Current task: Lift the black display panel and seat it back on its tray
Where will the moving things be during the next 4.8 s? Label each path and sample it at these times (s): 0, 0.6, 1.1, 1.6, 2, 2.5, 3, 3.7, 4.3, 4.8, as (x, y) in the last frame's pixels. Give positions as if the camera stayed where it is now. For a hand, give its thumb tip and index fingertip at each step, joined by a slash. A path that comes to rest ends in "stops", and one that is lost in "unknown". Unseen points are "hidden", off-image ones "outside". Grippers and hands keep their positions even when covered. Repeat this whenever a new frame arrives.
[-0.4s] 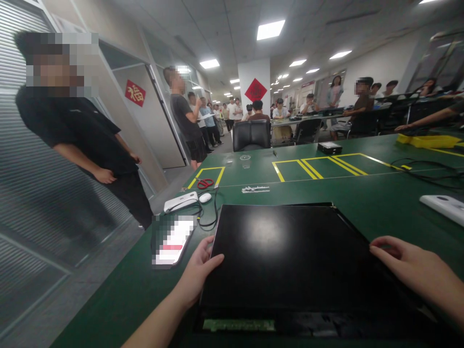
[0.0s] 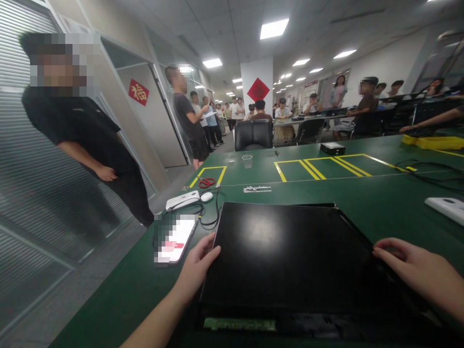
left hand: (222, 244)/(223, 234) (226, 255)/(226, 244) (226, 257)/(226, 247) (224, 258)/(224, 248) (222, 258)/(223, 249) (222, 259)/(222, 249) (222, 260)/(222, 248) (218, 314)/(237, 284) (211, 313)/(240, 286) (212, 314)/(240, 287)

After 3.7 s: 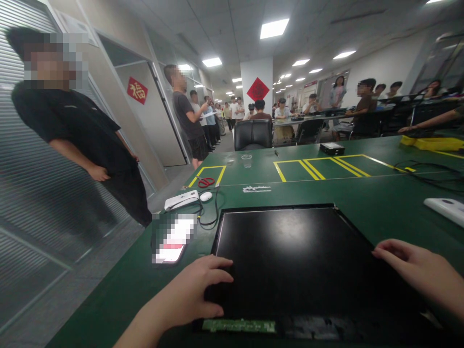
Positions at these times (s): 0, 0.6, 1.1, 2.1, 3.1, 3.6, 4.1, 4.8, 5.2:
left hand: (217, 318)/(237, 286) (211, 317)/(240, 289) (211, 318)/(240, 290) (208, 264)/(216, 251) (206, 264)/(217, 249) (209, 260)/(205, 267) (206, 259)/(204, 268) (211, 245)/(195, 260) (212, 243)/(203, 247)
right hand: (375, 247)/(375, 255) (374, 247)/(375, 256) (376, 248)/(376, 255) (380, 247)/(377, 253) (380, 248)/(376, 253) (381, 252)/(380, 255) (384, 257)/(378, 256) (385, 256)/(380, 254) (382, 256)/(377, 253)

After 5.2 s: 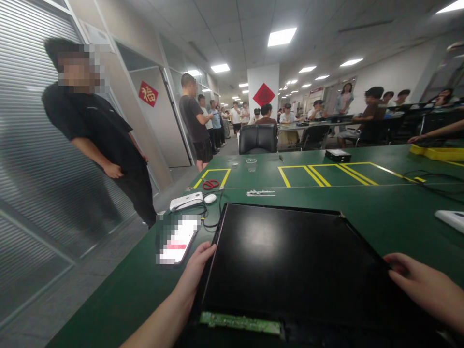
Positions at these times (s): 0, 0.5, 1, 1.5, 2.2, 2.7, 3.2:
black display panel: (296, 259) (296, 258) (296, 257) (295, 258) (294, 258) (293, 257) (294, 249)
left hand: (220, 244)/(211, 248) (225, 250)/(216, 239) (226, 247)/(222, 241) (223, 247)/(223, 244) (222, 247)/(227, 237) (221, 259)/(228, 233) (221, 261)/(227, 233)

